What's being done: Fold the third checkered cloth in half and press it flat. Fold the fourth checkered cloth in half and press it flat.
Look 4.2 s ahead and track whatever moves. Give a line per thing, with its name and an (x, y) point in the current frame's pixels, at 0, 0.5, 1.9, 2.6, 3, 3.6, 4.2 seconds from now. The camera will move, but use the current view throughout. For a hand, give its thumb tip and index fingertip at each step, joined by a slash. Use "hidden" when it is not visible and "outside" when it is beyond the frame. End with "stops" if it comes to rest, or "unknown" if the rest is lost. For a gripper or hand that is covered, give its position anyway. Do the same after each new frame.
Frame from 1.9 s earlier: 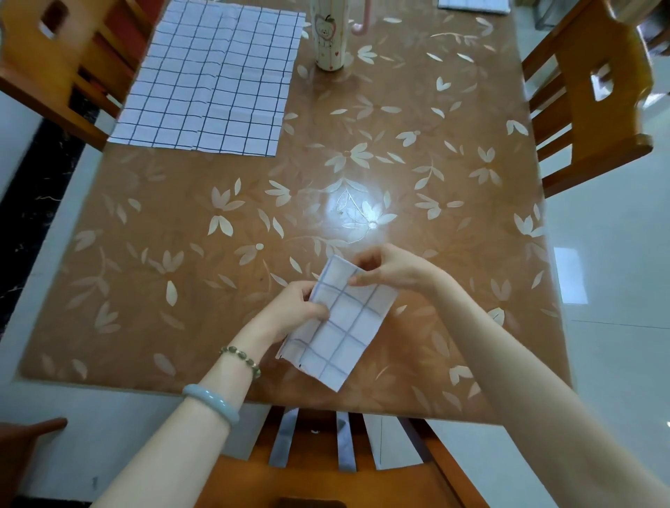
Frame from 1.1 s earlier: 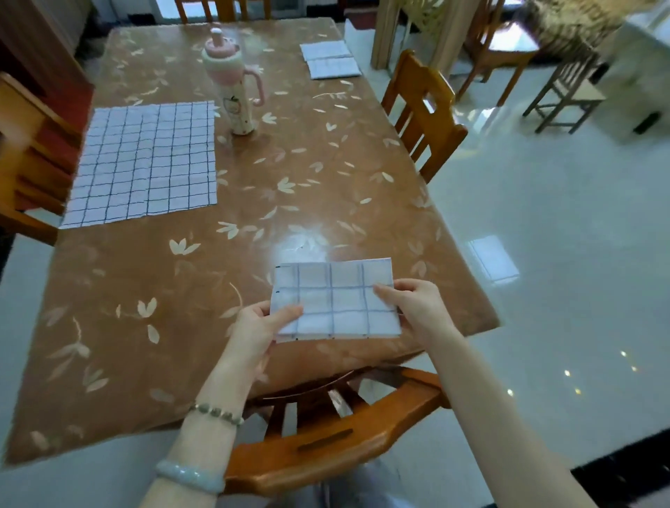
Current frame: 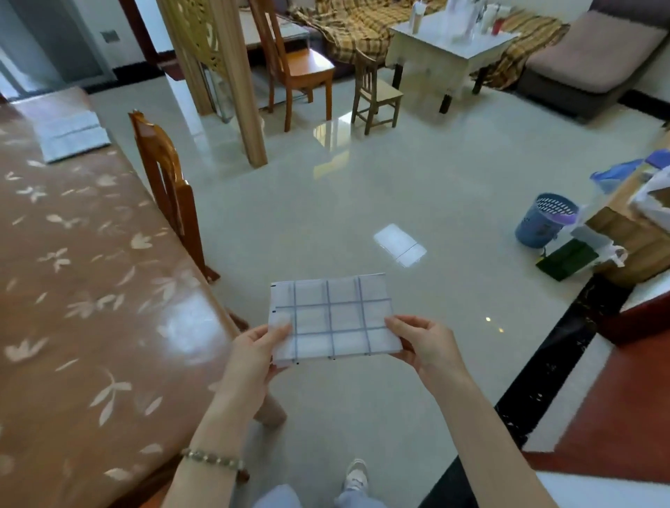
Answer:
white checkered cloth: (332, 317) (319, 232) (191, 91) (100, 78) (70, 88) (57, 114) (71, 125)
left hand: (292, 328)/(295, 329) (290, 224)/(293, 226) (171, 77)/(175, 76) (72, 58)/(84, 71) (49, 83)/(52, 82) (24, 108)/(21, 110) (40, 120)/(34, 122)
right hand: (384, 323)/(387, 324) (358, 215)/(359, 216) (208, 62)/(208, 65) (113, 52)/(114, 54) (82, 65)/(82, 66) (83, 103)/(82, 99) (89, 108)/(97, 110)

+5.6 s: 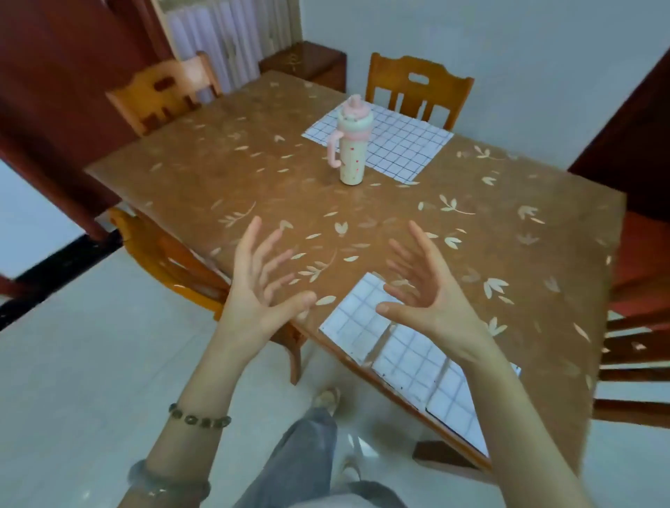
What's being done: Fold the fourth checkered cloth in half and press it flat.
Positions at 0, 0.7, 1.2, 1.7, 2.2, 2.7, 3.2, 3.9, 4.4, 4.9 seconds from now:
left hand: (322, 291)/(266, 216) outside outside outside outside outside outside (98, 4)/outside outside outside
right hand: (372, 311)/(405, 221) (21, 360)/(22, 264) outside outside outside outside (11, 42)/(40, 24) outside outside outside

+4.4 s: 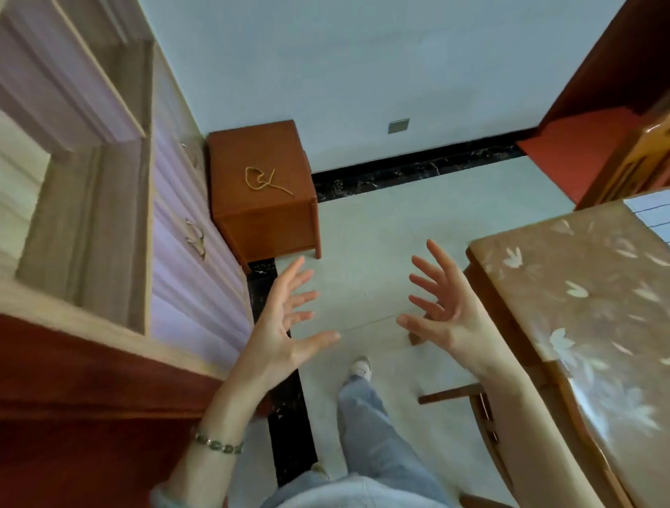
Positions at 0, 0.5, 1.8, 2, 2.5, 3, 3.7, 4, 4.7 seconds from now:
white checkered cloth: (653, 213) (653, 213) (653, 213) (653, 213) (653, 213) (653, 213) (653, 213) (653, 213) outside
left hand: (346, 336)/(306, 256) (391, 145)/(370, 105) (540, 35)/(560, 17) (597, 28)/(622, 8) outside outside outside outside outside
right hand: (396, 319)/(423, 239) (433, 141)/(456, 102) (565, 45)/(618, 32) (621, 34)/outside outside outside outside outside outside

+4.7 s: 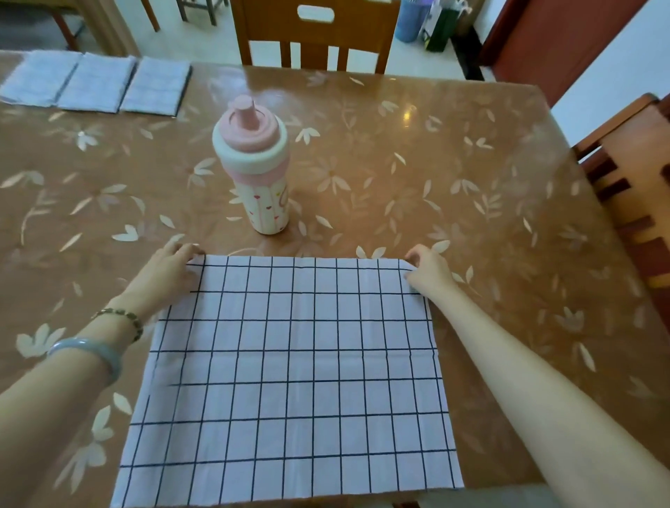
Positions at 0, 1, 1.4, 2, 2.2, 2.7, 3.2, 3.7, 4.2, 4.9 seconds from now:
white checkered cloth: (298, 361) (293, 381) (294, 388) (293, 387) (293, 387) (293, 387) (293, 387) (293, 387) (293, 387) (285, 394)
left hand: (184, 277)/(195, 256) (112, 377)/(112, 372) (115, 458)/(129, 454) (201, 403)/(201, 353) (268, 378)/(263, 342) (190, 368)/(156, 336) (269, 384)/(256, 353) (163, 386)/(126, 358) (184, 384)/(133, 376) (140, 393)/(142, 379)
right hand: (413, 273)/(406, 263) (466, 358)/(459, 353) (445, 414)/(431, 417) (411, 373)/(397, 347) (285, 367)/(287, 328) (390, 350)/(407, 323) (285, 374)/(293, 342) (407, 359)/(421, 331) (285, 389)/(288, 354) (288, 398)/(292, 346)

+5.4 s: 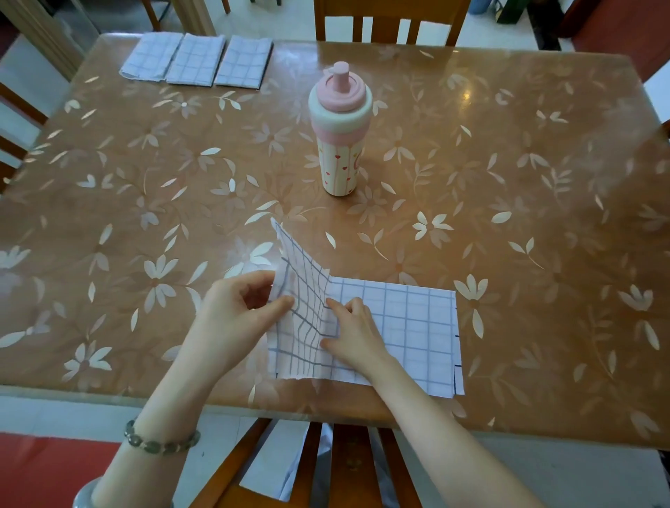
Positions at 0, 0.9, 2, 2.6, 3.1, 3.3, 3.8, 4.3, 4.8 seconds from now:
white checkered cloth: (351, 325) (387, 332) stops
left hand: (289, 300)/(300, 287) (434, 332)/(432, 329) (367, 326)/(345, 296) (358, 328)/(346, 296) (356, 321)/(341, 287) (361, 312)/(336, 280) (351, 309)/(331, 276) (346, 314)/(316, 294) (341, 320)/(338, 317)
right hand: (321, 337)/(328, 294) (459, 321)/(449, 324) (402, 312)/(395, 290) (431, 309)/(437, 282) (423, 321)/(428, 298) (424, 320)/(430, 298) (424, 323)/(430, 300) (424, 323)/(427, 300) (390, 340)/(392, 305)

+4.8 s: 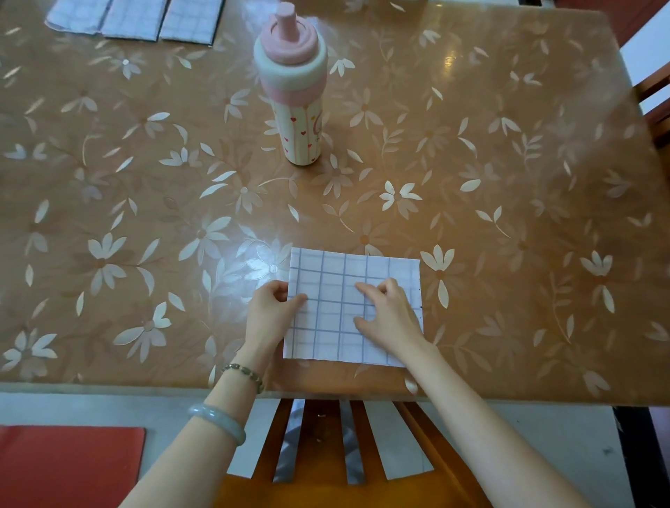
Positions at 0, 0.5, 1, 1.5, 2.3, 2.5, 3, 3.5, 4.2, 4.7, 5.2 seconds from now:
white checkered cloth: (353, 308) (314, 311) (319, 311) (349, 309) (350, 312) (350, 312) (350, 312) (350, 312) (350, 312) (355, 324) (344, 328)
left hand: (303, 295)/(300, 292) (260, 293)/(256, 292) (269, 319)/(271, 283) (348, 314)/(350, 272) (335, 301)/(327, 271) (337, 300)/(324, 270) (334, 324)/(321, 287) (330, 340)/(317, 302) (338, 293)/(315, 261) (354, 307)/(357, 292) (302, 362)/(303, 340)
right hand: (355, 314)/(358, 278) (312, 317)/(317, 278) (314, 328)/(319, 273) (378, 291)/(372, 273) (371, 288)/(365, 271) (349, 295)/(356, 269) (363, 316)/(372, 281) (372, 333)/(384, 301) (358, 319)/(365, 285) (374, 272)/(377, 244) (382, 287)/(384, 292)

